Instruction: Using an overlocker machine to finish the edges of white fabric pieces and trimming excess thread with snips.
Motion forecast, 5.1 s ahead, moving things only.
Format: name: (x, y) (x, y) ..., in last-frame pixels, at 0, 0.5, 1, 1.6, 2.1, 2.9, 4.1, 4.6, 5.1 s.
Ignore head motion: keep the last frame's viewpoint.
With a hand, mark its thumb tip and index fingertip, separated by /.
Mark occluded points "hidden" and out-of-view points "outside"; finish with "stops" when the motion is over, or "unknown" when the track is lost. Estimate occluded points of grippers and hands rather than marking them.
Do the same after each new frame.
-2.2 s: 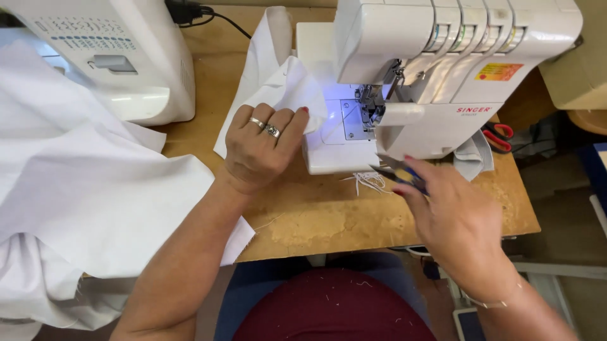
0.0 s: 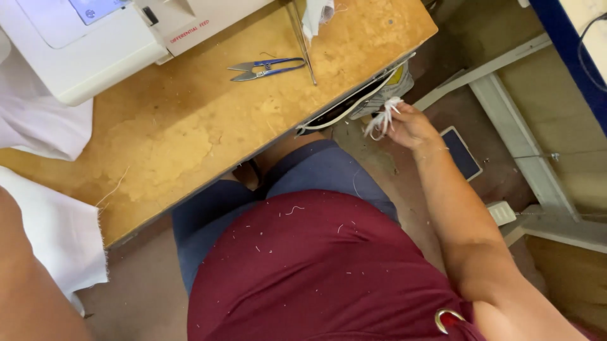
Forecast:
blue thread snips: (266, 68) (266, 68) (266, 68) (266, 68) (266, 68) (266, 68) hidden (234, 74) (240, 91)
narrow white fabric piece: hidden hidden hidden (148, 146) (168, 171) (161, 163) (242, 196) (245, 192) (251, 195)
white thread tail: hidden hidden hidden hidden hidden hidden hidden (74, 195) (34, 187)
right hand: (387, 112)/(388, 107) (383, 81)/(381, 78) (346, 148)/(344, 149) (276, 200)/(262, 196) outside/(11, 158) outside (59, 270)/(35, 274) (218, 110)/(206, 92) (230, 115)/(200, 93)

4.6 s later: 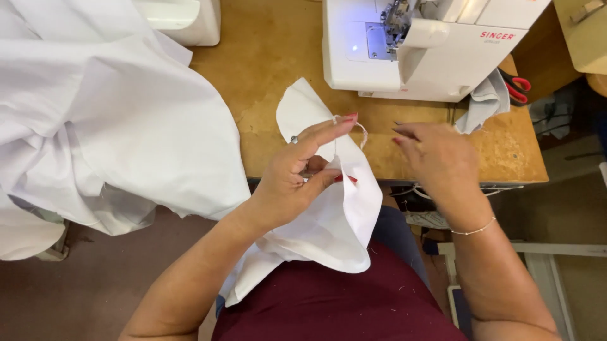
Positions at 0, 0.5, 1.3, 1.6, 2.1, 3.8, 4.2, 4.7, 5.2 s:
blue thread snips: (402, 128) (401, 139) (365, 150) (380, 133) (391, 131) stops
narrow white fabric piece: (332, 213) (334, 218) (336, 221) (337, 217) (328, 224) (237, 230) stops
wide white fabric panel: (133, 118) (133, 118) (133, 118) (133, 118) (133, 118) (119, 118) (119, 100) (273, 118) (253, 87)
white thread tail: (357, 127) (337, 111) (332, 111) (349, 127) (411, 187) hidden hidden hidden hidden
left hand: (340, 171)/(355, 130) (345, 174)/(350, 111) (347, 180)/(349, 108) (346, 181)/(365, 138) (353, 179)/(383, 163) outside outside outside outside
right hand: (399, 140)/(395, 126) (409, 146)/(399, 124) (367, 154)/(370, 133) (379, 142)/(383, 119) (410, 193)/(407, 203) (368, 228)/(348, 208) (258, 199)/(256, 103) (320, 5)/outside (299, 89)/(288, 73)

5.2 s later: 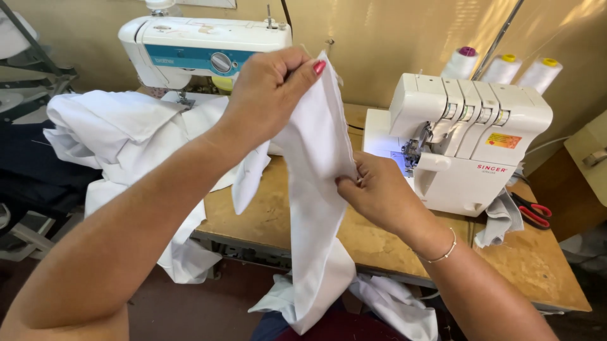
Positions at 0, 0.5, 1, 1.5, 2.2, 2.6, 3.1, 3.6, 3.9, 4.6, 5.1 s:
wide white fabric panel: (313, 180) (241, 108) (249, 118) (256, 131) (342, 241) (355, 248) (354, 251) (360, 259) (365, 264) (365, 264) (362, 258)
left hand: (311, 62)/(313, 85) (250, 21)/(243, 43) (297, 114)/(287, 118) (336, 111)/(322, 110) (397, 183)/(381, 171) (392, 185)/(397, 181) (404, 215)/(409, 182) (416, 227)/(412, 176) (419, 229)/(412, 176) (419, 227)/(412, 174) (418, 223)/(412, 170)
right hand: (342, 181)/(337, 172) (346, 160)/(342, 155) (388, 144)/(388, 156) (385, 234)/(382, 217) (387, 280)/(369, 267) (388, 280)/(368, 271) (396, 281)/(378, 271) (408, 281)/(393, 274) (410, 286)/(397, 283) (409, 280)/(397, 290) (410, 276)/(397, 284)

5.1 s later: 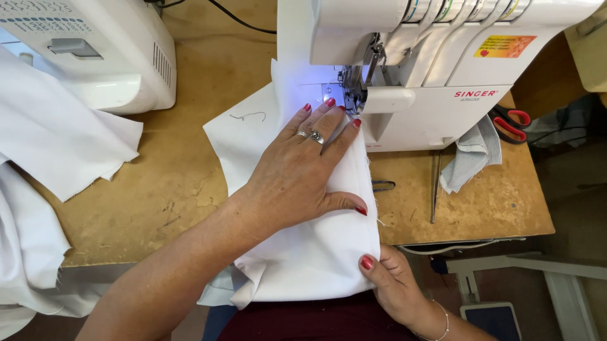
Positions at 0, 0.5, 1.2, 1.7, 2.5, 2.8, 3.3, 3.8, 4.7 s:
wide white fabric panel: (308, 232) (306, 237) (291, 192) (299, 186) stops
left hand: (369, 211)/(355, 121) (366, 220)/(351, 138) (363, 221)/(351, 145) (190, 168)/(184, 157) (184, 168)/(190, 169) (188, 170)/(193, 171) (190, 170)/(195, 171) (180, 177)/(190, 180) (1, 213)/(102, 213)
right hand: (365, 260)/(350, 267) (370, 248)/(353, 244) (362, 213)/(381, 234) (361, 206)/(382, 232) stops

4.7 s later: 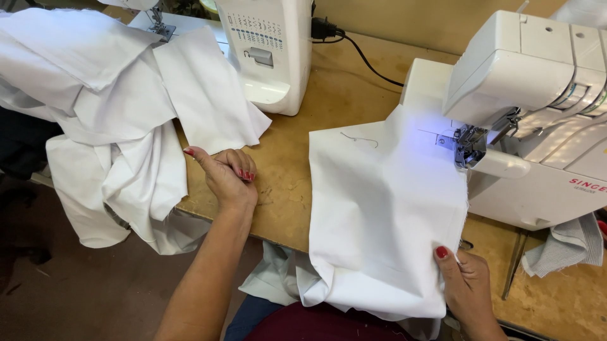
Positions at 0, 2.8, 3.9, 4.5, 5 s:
wide white fabric panel: (384, 213) (391, 199) (383, 247) (384, 247) (399, 248)
left hand: (184, 152)/(234, 178) (407, 259)/(414, 260) (451, 252)/(463, 197) stops
right hand: (441, 251)/(453, 283) (439, 254)/(452, 280) (436, 278)/(442, 298) (435, 276)/(424, 280) (434, 280)/(428, 286)

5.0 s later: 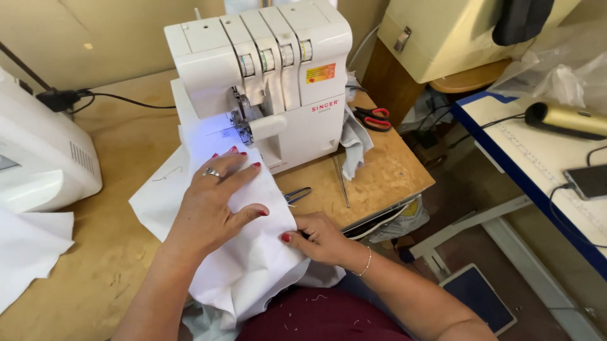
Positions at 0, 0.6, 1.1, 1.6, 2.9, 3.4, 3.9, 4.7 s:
wide white fabric panel: (242, 232) (218, 244) (220, 243) (222, 237) (233, 231) (207, 193) (202, 183) (206, 176)
left hand: (270, 206)/(258, 167) (260, 219)/(250, 169) (259, 222)/(250, 168) (262, 222)/(248, 167) (260, 215)/(249, 155) (286, 247)/(261, 176) (274, 232)/(255, 164) (288, 248)/(253, 176)

